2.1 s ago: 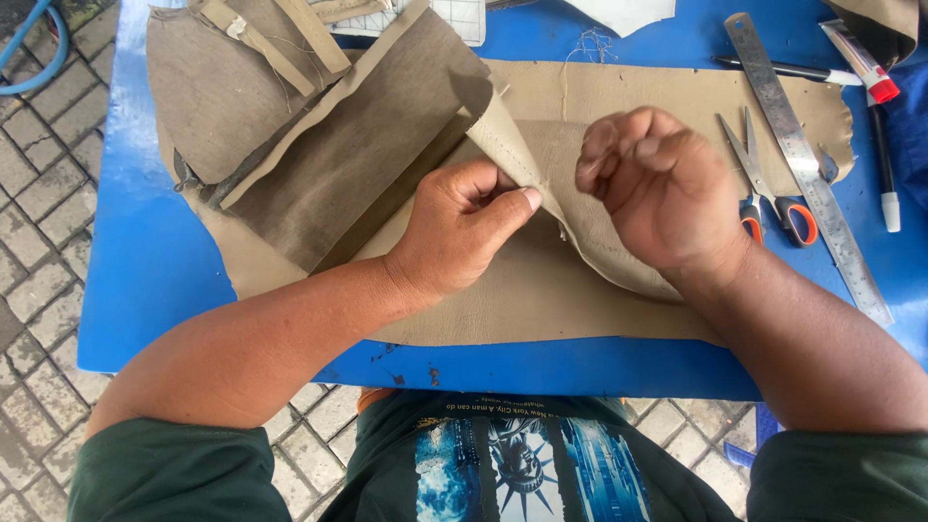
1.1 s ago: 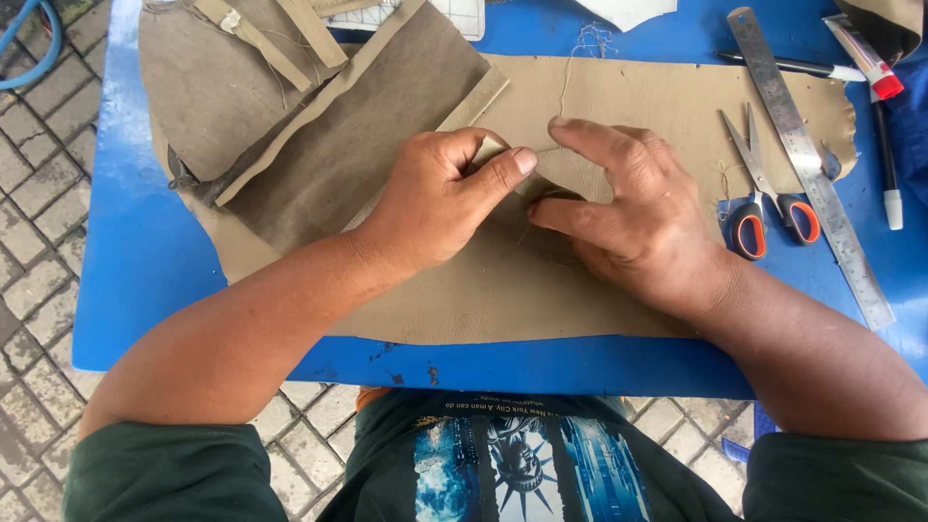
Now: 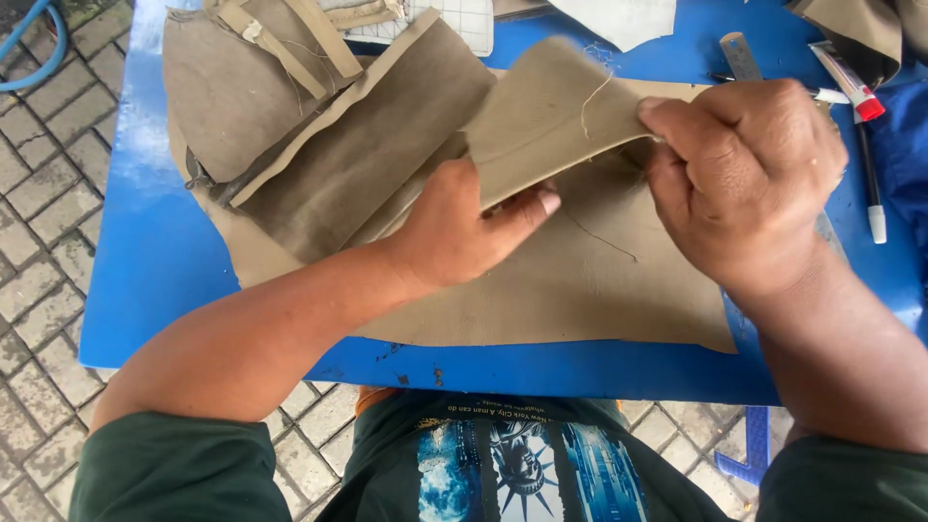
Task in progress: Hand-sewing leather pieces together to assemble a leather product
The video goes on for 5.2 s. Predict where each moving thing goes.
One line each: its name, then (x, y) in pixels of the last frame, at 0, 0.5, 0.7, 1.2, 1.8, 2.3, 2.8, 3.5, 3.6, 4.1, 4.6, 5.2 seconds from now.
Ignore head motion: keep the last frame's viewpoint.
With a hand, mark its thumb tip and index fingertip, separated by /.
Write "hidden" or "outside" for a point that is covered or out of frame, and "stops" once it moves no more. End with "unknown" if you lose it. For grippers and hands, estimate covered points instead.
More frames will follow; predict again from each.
tan leather panel with folded hem: (566, 123) (548, 130) (559, 127) (573, 141) (574, 151) (567, 146) (564, 151) (559, 157) (558, 156) (562, 147) stops
left hand: (554, 210)/(548, 188) (523, 182)/(526, 195) (529, 188)/(531, 199) (540, 189)/(531, 166) (536, 219)/(523, 199) (544, 207)/(519, 181) (535, 193)/(519, 163) (537, 188)/(512, 151) (533, 184)/(508, 149) (535, 188)/(511, 151) (528, 180)/(504, 146) (534, 192)/(509, 158)
right hand: (676, 116)/(653, 108) (580, 174)/(572, 159) (561, 188)/(568, 168) (550, 196)/(555, 183) (562, 200)/(565, 208) (570, 196)/(565, 192) (575, 195)/(565, 196) (612, 157)/(608, 167) (610, 156)/(616, 159) (587, 176)/(584, 181) (616, 177)/(611, 188) (579, 200)/(576, 201)

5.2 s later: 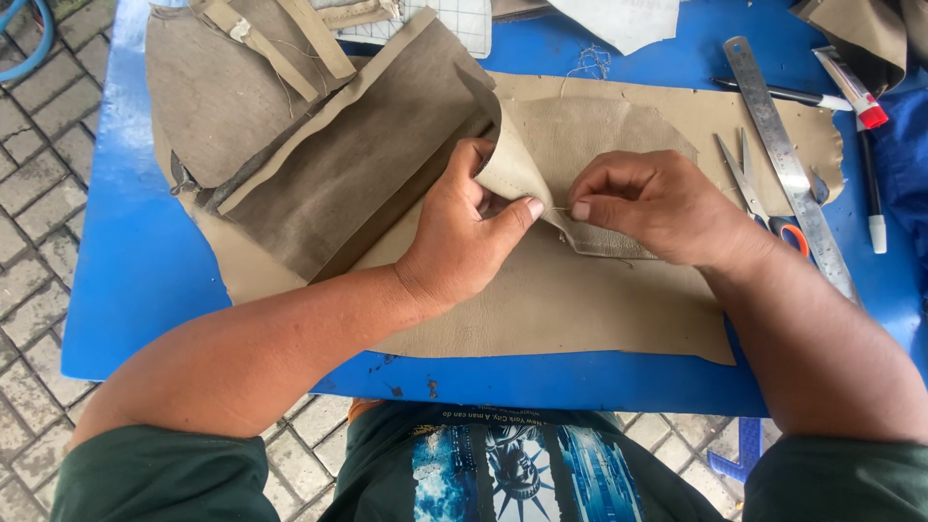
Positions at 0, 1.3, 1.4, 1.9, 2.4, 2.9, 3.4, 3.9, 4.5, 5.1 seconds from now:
left hand: (532, 203)/(507, 168) (544, 224)/(526, 247) (545, 226)/(514, 250) (548, 236)/(516, 255) (544, 227)/(512, 251) (545, 225)/(530, 242) (547, 226)/(528, 246) (539, 203)/(537, 250) (534, 202)/(516, 256) (541, 206)/(489, 249)
right hand: (576, 211)/(574, 212) (564, 214)/(565, 214) (565, 215)/(567, 218) (567, 214)/(562, 229) (566, 214)/(565, 224) (575, 207)/(570, 225) (571, 208)/(562, 205) (588, 190)/(585, 194) (597, 193)/(590, 199) (593, 208)/(580, 202)

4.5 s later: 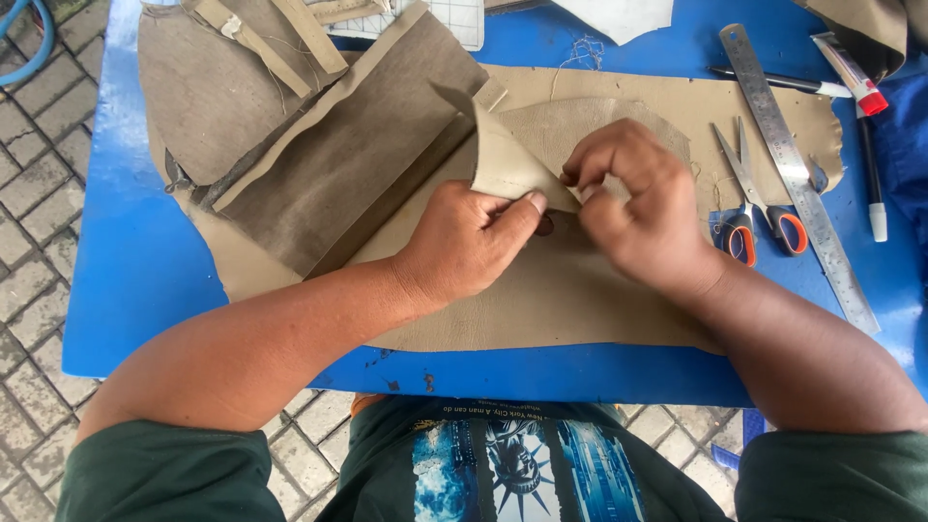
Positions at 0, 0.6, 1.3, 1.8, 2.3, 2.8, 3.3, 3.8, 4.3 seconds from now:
left hand: (528, 195)/(511, 249) (535, 199)/(484, 242) (539, 204)/(489, 247) (530, 191)/(504, 246) (537, 206)/(495, 247) (531, 191)/(514, 248) (535, 201)/(490, 241) (528, 189)/(525, 237) (541, 201)/(538, 209)
right hand: (592, 184)/(585, 190) (588, 200)/(574, 193) (564, 201)/(558, 196) (606, 182)/(596, 176) (578, 203)/(569, 204) (620, 172)/(603, 172) (568, 196)/(566, 187) (616, 127)/(620, 118) (549, 193)/(569, 212)

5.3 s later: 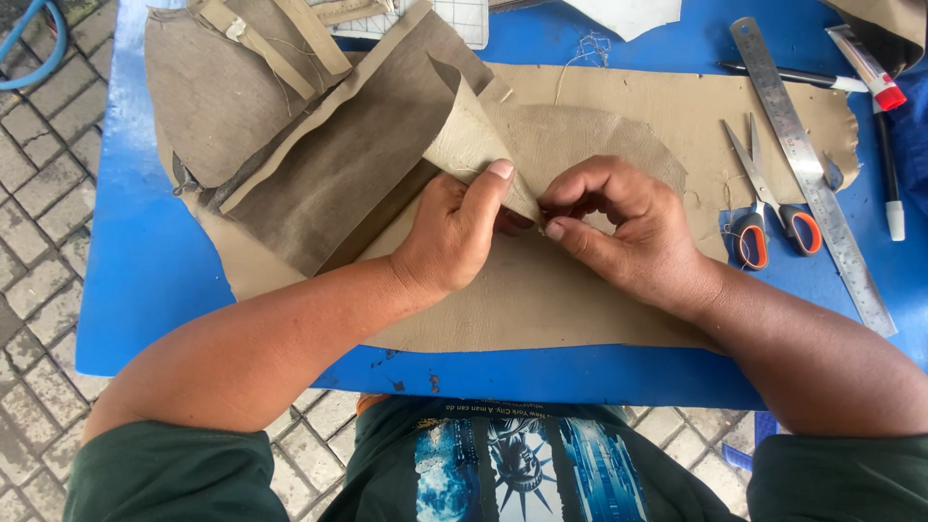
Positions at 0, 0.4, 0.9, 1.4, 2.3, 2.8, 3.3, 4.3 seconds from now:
tan leather panel with folded hem: (548, 160) (558, 169) (558, 173) (557, 173) (561, 193) (567, 184) (570, 181) (562, 173)
left hand: (504, 167)/(495, 231) (519, 191)/(486, 243) (535, 224)/(517, 258) (542, 228)/(519, 252) (551, 240)/(508, 257) (548, 245)/(520, 256) (544, 218)/(529, 234) (546, 213)/(536, 236)
right hand: (550, 226)/(555, 203) (548, 231)/(555, 220) (558, 230)/(564, 210) (560, 228)/(568, 223) (583, 221)/(577, 226) (578, 237)/(572, 237) (581, 204)/(579, 208) (576, 209)/(566, 194)

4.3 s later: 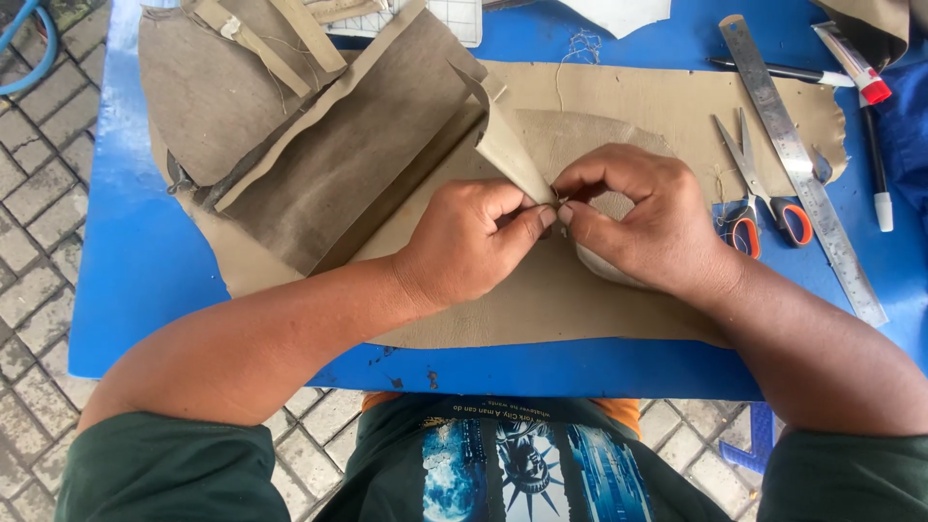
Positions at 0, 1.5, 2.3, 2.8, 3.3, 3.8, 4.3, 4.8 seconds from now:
tan leather panel with folded hem: (557, 168) (560, 172) (565, 196) (570, 192) (569, 179) (567, 175) (565, 213) (536, 138)
left hand: (542, 208)/(532, 232) (541, 195)/(525, 221) (550, 205)/(521, 228) (534, 197)/(517, 224) (513, 158)/(512, 201) (488, 145)/(467, 58) (526, 186)/(517, 201) (529, 230)/(534, 190)
right hand: (572, 204)/(561, 189) (584, 173)/(600, 177) (583, 181)/(582, 189) (623, 135)/(627, 135) (570, 173)/(566, 159) (567, 180)/(559, 164) (570, 240)/(545, 209) (600, 202)/(576, 175)

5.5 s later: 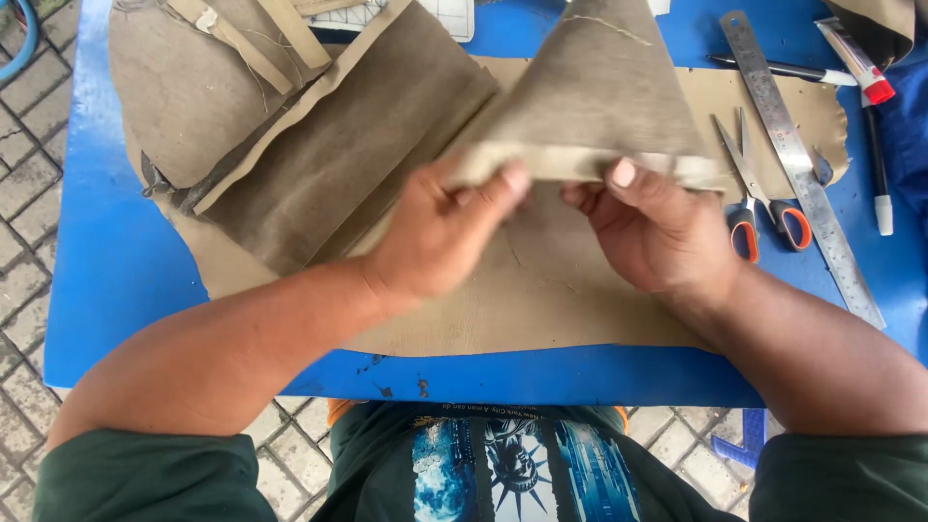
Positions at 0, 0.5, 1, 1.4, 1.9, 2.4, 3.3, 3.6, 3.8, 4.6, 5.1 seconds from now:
tan leather panel with folded hem: (594, 101) (527, 92) (516, 91) (502, 101) (511, 103) (511, 102) (518, 100) (522, 99) (523, 104) (515, 96) (520, 95)
left hand: (519, 180)/(524, 210) (478, 116)/(462, 103) (506, 178)/(496, 139) (521, 192)/(510, 153) (537, 205)/(521, 169) (532, 206)/(515, 135) (532, 208)/(514, 128) (532, 204)/(511, 126) (527, 216)/(520, 136) (533, 204)/(510, 121) (535, 205)/(512, 114)
right hand: (613, 170)/(610, 134) (575, 167)/(577, 142) (536, 192)/(538, 172) (523, 235)/(549, 181) (544, 201)/(551, 190) (551, 203)/(551, 201) (567, 195)/(570, 199) (555, 194)/(546, 188) (558, 204)/(554, 200) (558, 197)/(549, 194) (578, 195)/(576, 199)

